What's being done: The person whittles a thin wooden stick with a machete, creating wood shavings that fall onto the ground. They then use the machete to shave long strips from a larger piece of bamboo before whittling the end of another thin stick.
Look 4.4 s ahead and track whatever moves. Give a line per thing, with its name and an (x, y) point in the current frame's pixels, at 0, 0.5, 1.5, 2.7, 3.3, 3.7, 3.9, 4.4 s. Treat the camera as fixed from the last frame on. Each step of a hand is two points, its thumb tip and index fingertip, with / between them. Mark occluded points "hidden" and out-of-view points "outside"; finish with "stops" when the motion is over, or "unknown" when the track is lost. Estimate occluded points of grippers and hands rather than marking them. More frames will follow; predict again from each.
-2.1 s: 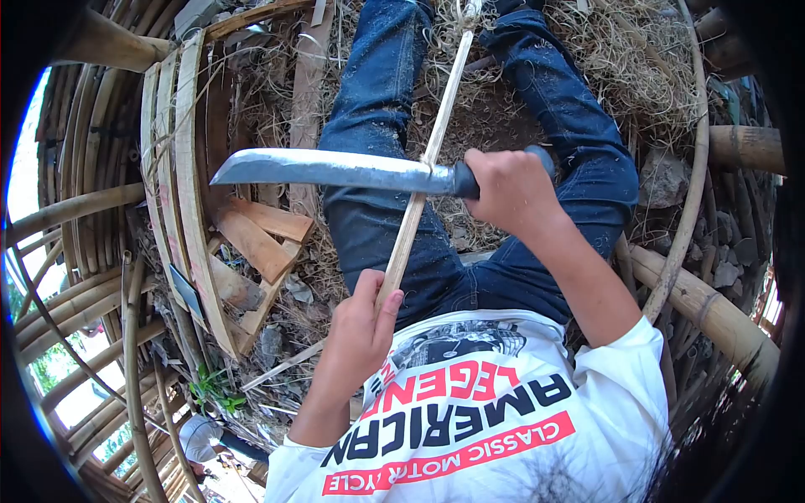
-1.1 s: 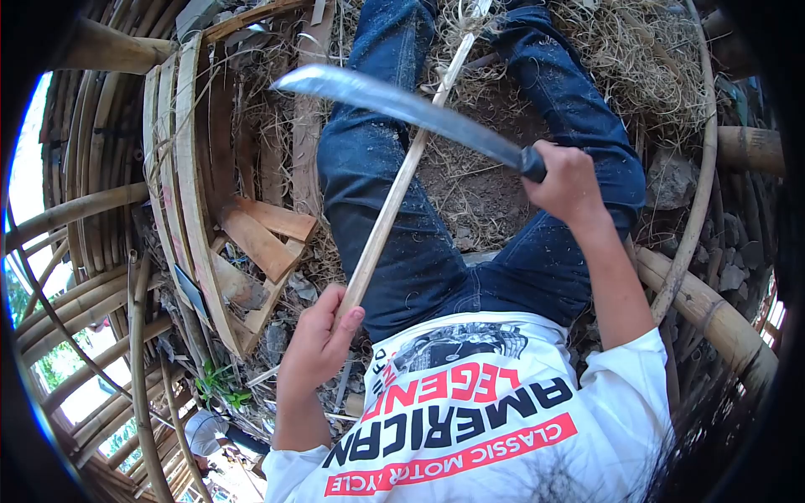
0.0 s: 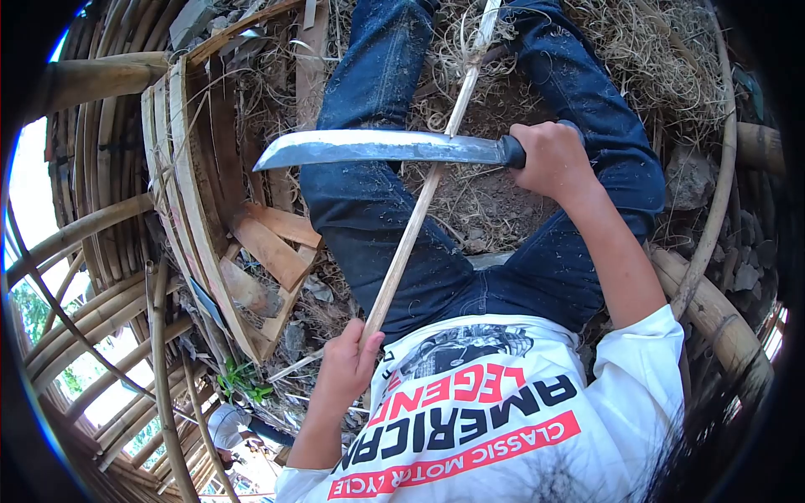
machete with black handle: (418, 146) (430, 143) (434, 120) (411, 102) (437, 85) (410, 184) (464, 37) (407, 188)
long thin bamboo stick: (436, 170) (430, 173) (405, 171) (431, 150) (448, 137) (447, 135) (449, 129) (452, 120)
left hand: (381, 329)/(364, 341) (369, 334)/(354, 345) (342, 358)/(325, 364) (347, 368)/(332, 374) (382, 364)/(359, 359) (385, 365)/(358, 358) (391, 361)/(365, 353) (396, 357)/(367, 340)
right hand: (519, 156)/(520, 144) (533, 150)/(536, 141) (541, 161)/(548, 151) (519, 114)/(520, 103) (526, 121)/(533, 109) (512, 152)/(509, 146) (544, 89)/(551, 81) (504, 200)/(514, 184)

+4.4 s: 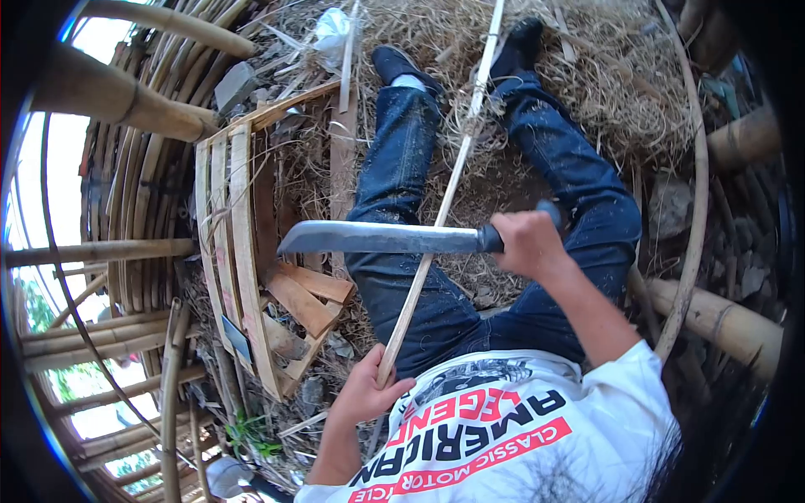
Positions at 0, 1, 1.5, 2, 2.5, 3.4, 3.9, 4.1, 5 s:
machete with black handle: (421, 239) (495, 217) (473, 254) (397, 290) (409, 266) (394, 317) (425, 209) (380, 316) (419, 285)
long thin bamboo stick: (453, 186) (443, 219) (427, 275) (424, 295) (429, 263) (445, 220) (438, 232) (446, 240) (457, 220)
left hand: (412, 375)/(387, 361) (432, 317)/(440, 315) (414, 344)/(431, 358) (418, 359)/(430, 379) (412, 354)/(419, 379) (428, 370)/(413, 342) (412, 383)/(406, 370) (428, 373)/(424, 355) (432, 368)/(418, 363)
right hand: (496, 244)/(501, 230) (492, 303)/(498, 310) (496, 322)/(499, 328) (453, 345)/(486, 335) (477, 302)/(512, 291) (451, 333)/(491, 313) (481, 267)/(517, 270) (441, 340)/(482, 320) (468, 302)/(506, 286)

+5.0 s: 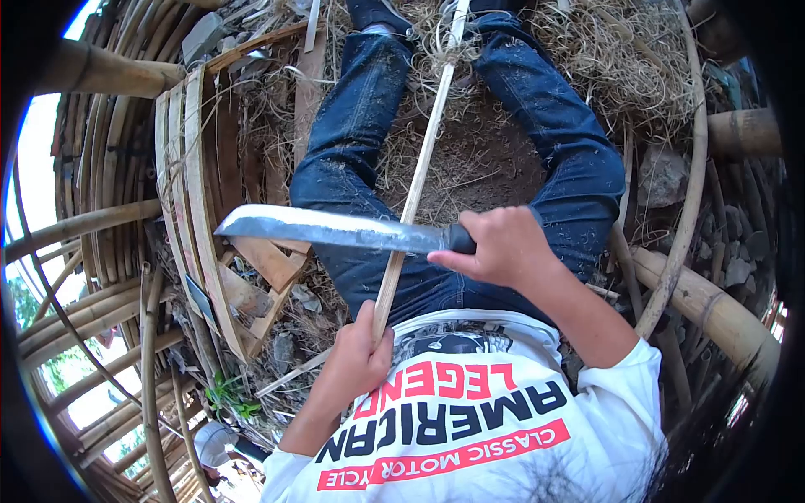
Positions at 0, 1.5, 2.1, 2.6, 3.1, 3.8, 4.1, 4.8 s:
machete with black handle: (377, 234) (430, 92) (349, 267) (370, 235) (368, 200) (391, 131) (438, 68) (367, 178)
long thin bamboo stick: (424, 161) (417, 165) (415, 143) (421, 138) (423, 120) (418, 119) (424, 125) (402, 97)
left hand: (393, 330)/(378, 324) (376, 362)/(367, 351) (386, 327)/(366, 321) (383, 336)/(388, 341) (382, 322)/(385, 331) (377, 329)/(383, 338) (373, 349)/(381, 351) (329, 280)/(307, 257)
right hand: (433, 255)/(479, 239) (465, 126)/(502, 135) (397, 293)/(436, 268) (444, 273)/(456, 258) (457, 216)/(466, 205) (469, 172)/(475, 164) (496, 130)/(506, 129) (440, 236)/(447, 224)

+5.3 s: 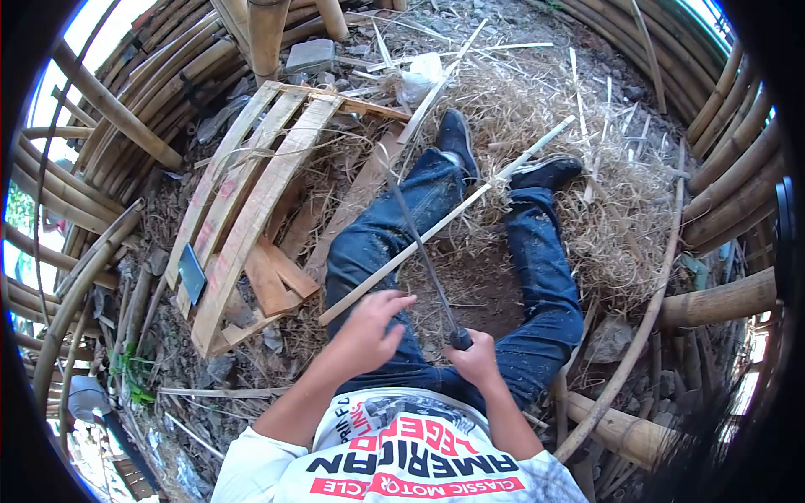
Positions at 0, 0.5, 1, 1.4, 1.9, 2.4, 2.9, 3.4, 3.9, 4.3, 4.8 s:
machete with black handle: (430, 270) (478, 274) (454, 322) (446, 320) (435, 319) (435, 319) (435, 319) (435, 319) (430, 317) (439, 319) (488, 322)
long thin bamboo stick: (447, 220) (447, 220) (447, 220) (447, 220) (447, 220) (447, 220) (447, 220) (447, 220) (447, 220) (446, 227) (455, 236)
left hand: (399, 324)/(411, 291) (456, 335)/(459, 334) (453, 356)/(444, 350) (490, 398)/(536, 321) (476, 502)/(570, 457) (444, 477)/(517, 439) (500, 308)/(558, 283) (521, 229)/(529, 174) (415, 234)/(410, 214) (362, 307)/(347, 294) (395, 310)/(380, 305)
right hand: (449, 344)/(454, 342) (442, 318)/(439, 325) (454, 333)/(445, 345) (480, 404)/(501, 310) (452, 490)/(413, 417) (454, 484)/(416, 439) (516, 300)/(481, 270) (482, 194)/(496, 155) (406, 339)/(447, 329) (419, 344)/(420, 344) (442, 372)/(453, 362)

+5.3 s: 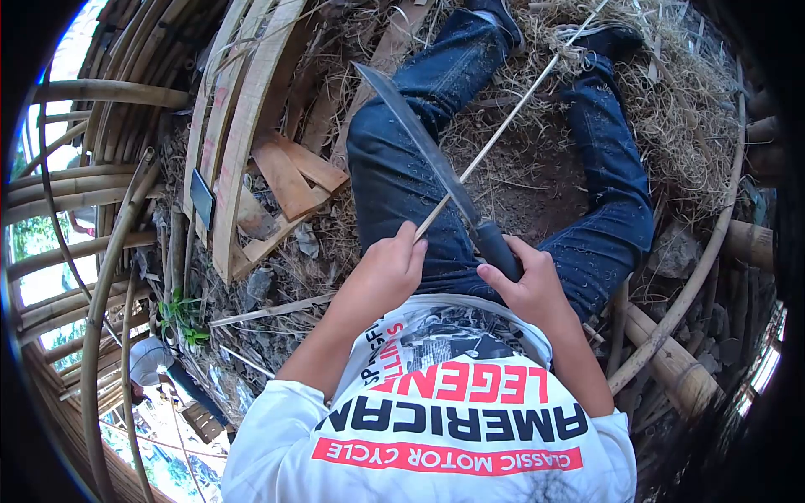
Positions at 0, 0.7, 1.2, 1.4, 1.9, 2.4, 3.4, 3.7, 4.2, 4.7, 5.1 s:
machete with black handle: (450, 182) (466, 183) (494, 157) (419, 231) (512, 141) (525, 118) (481, 151) (450, 185) (527, 119) (523, 117) (493, 141)
long thin bamboo stick: (503, 128) (506, 150) (495, 148) (500, 154) (500, 144) (511, 141) (518, 133) stops
left hand: (423, 238)/(411, 241) (420, 265)/(407, 269) (404, 267)/(395, 270) (410, 272)/(397, 273) (396, 272)/(388, 273) (398, 277)/(393, 276) (401, 271)/(394, 272) (391, 275)/(382, 276) (389, 274)/(382, 275) (381, 279)/(375, 279) (392, 273)/(384, 274)
right hand: (479, 268)/(493, 244) (526, 260)/(533, 241) (536, 248)/(546, 230) (491, 285)/(501, 261) (544, 213)/(554, 202) (566, 189)/(575, 181) (526, 220)/(540, 206) (511, 232)/(521, 212) (558, 183)/(571, 178) (564, 180)/(573, 170) (532, 207)/(548, 196)

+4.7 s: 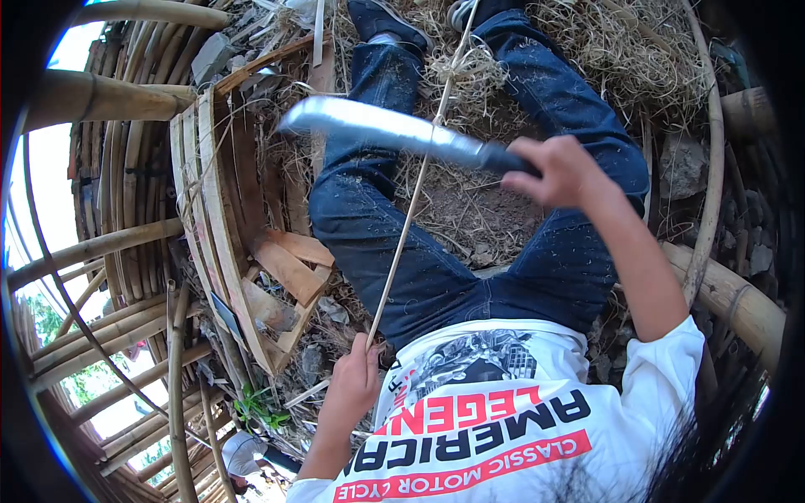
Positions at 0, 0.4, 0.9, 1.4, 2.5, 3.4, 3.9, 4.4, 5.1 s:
machete with black handle: (434, 141) (414, 183) (466, 91) (404, 239) (430, 192) (462, 208) (502, 122) (506, 126) (519, 139)
long thin bamboo stick: (423, 172) (425, 168) (437, 162) (429, 165) (440, 154) (454, 231) (468, 214) (467, 219) (470, 224)
left hand: (374, 344)/(371, 345) (381, 336)/(376, 339) (380, 342)/(376, 345) (380, 335)/(377, 337) (405, 315)/(413, 326) (469, 347)/(446, 342) (482, 339)/(456, 339) (481, 333)/(454, 336) (484, 340)/(456, 338)
right hand: (507, 179)/(516, 160) (482, 227)/(499, 203) (527, 136)/(539, 126) (483, 253)/(485, 222) (470, 268)/(490, 262) (516, 251)/(515, 221) (531, 146)/(536, 129) (532, 156)/(534, 143) (540, 166)/(542, 150)

